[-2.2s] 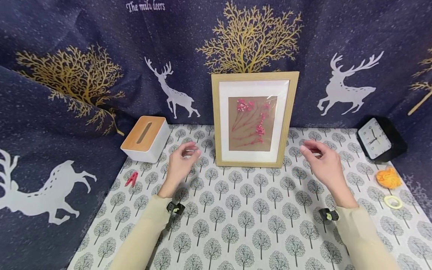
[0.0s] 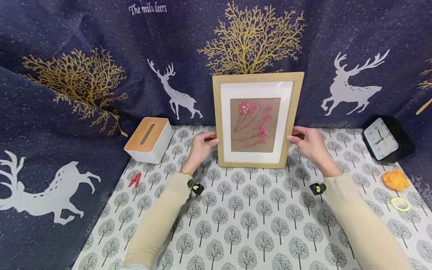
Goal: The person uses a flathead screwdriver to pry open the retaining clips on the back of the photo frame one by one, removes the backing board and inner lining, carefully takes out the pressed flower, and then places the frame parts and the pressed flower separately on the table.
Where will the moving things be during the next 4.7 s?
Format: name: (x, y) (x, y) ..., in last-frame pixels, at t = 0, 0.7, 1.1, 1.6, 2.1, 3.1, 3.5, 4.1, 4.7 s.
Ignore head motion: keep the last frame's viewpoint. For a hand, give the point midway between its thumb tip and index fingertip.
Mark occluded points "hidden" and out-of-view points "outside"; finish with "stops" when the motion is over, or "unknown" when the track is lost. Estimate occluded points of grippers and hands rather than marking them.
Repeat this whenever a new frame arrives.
wooden photo frame: (254, 122) (255, 124) (255, 125) (255, 128) (255, 140) (254, 176) stops
left hand: (218, 137) (216, 135) (208, 111) (208, 92) (207, 122) (215, 190) (220, 203) (225, 210) (222, 209)
right hand: (288, 133) (288, 136) (287, 136) (294, 128) (315, 126) (294, 201) (290, 209) (285, 209) (286, 210)

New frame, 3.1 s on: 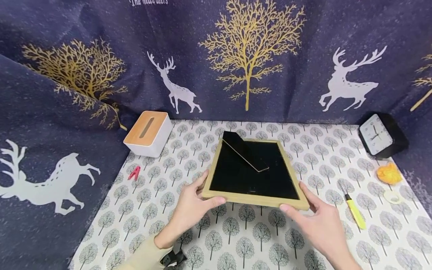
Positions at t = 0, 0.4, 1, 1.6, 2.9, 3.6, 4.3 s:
yellow-handled flathead screwdriver: (352, 206) (352, 206) (352, 206) (352, 206) (352, 206) (352, 206) (341, 198)
left hand: (215, 183) (219, 196) (223, 203) (221, 203) (220, 218) (221, 199) (220, 194)
right hand: (292, 194) (287, 202) (283, 202) (283, 203) (284, 217) (345, 193) (338, 197)

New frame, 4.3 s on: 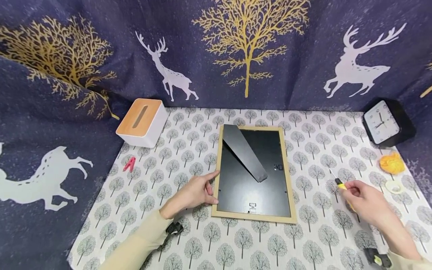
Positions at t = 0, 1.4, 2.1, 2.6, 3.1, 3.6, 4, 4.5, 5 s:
wooden photo frame: (253, 172) (253, 172) (253, 172) (253, 172) (253, 172) (252, 169) (251, 171) (249, 178) (249, 179)
yellow-handled flathead screwdriver: (344, 191) (244, 188) (243, 188) (236, 184) (209, 185) (238, 175) (260, 161) (247, 152) (246, 152)
left hand: (218, 187) (215, 183) (215, 183) (215, 183) (216, 194) (216, 183) (215, 183) (211, 180) (210, 180)
right hand: (341, 189) (243, 191) (244, 191) (241, 190) (216, 188) (242, 177) (256, 160) (241, 150) (241, 150)

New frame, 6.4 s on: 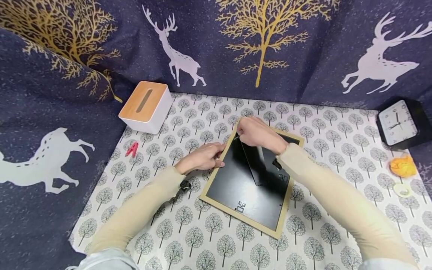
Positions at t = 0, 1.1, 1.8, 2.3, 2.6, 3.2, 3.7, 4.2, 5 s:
wooden photo frame: (254, 174) (256, 173) (255, 174) (255, 173) (260, 171) (260, 173) (257, 178) (269, 190) (275, 190)
yellow-handled flathead screwdriver: (239, 135) (274, 130) (298, 149) (298, 154) (297, 157) (276, 151) (272, 152) (261, 151) (252, 165)
left hand: (225, 154) (226, 153) (225, 151) (220, 158) (218, 148) (232, 136) (222, 141) (220, 166) (223, 190)
right hand: (249, 133) (270, 128) (295, 145) (296, 150) (294, 153) (274, 149) (270, 153) (259, 152) (249, 164)

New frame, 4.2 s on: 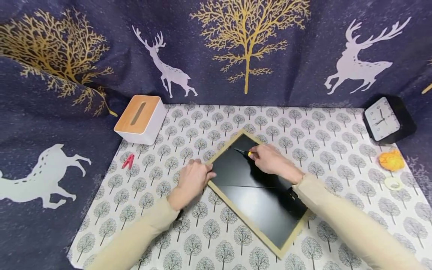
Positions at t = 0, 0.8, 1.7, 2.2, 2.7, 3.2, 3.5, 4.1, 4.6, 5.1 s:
yellow-handled flathead screwdriver: (252, 154) (244, 168) (243, 167) (234, 162) (231, 155) (228, 148) (264, 157) (283, 167) (268, 167) (253, 166)
left hand: (214, 171) (217, 194) (217, 187) (218, 186) (220, 182) (218, 187) (218, 171) (233, 148) (223, 149) (222, 150)
right hand: (250, 155) (242, 167) (240, 167) (238, 166) (212, 161) (233, 154) (264, 157) (282, 164) (265, 166) (251, 167)

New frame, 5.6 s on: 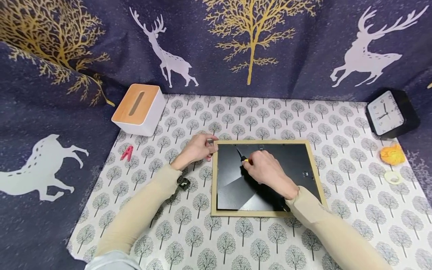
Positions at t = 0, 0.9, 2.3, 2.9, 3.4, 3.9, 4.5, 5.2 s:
wooden photo frame: (266, 177) (265, 177) (265, 176) (266, 176) (266, 176) (270, 198) (270, 198) (266, 188)
yellow-handled flathead screwdriver: (246, 161) (239, 163) (241, 162) (241, 161) (241, 161) (253, 143) (285, 147) (299, 151)
left hand: (217, 145) (219, 145) (220, 144) (220, 144) (221, 144) (226, 156) (237, 156) (230, 154)
right hand: (248, 168) (237, 164) (239, 158) (238, 157) (238, 158) (249, 139) (280, 143) (291, 148)

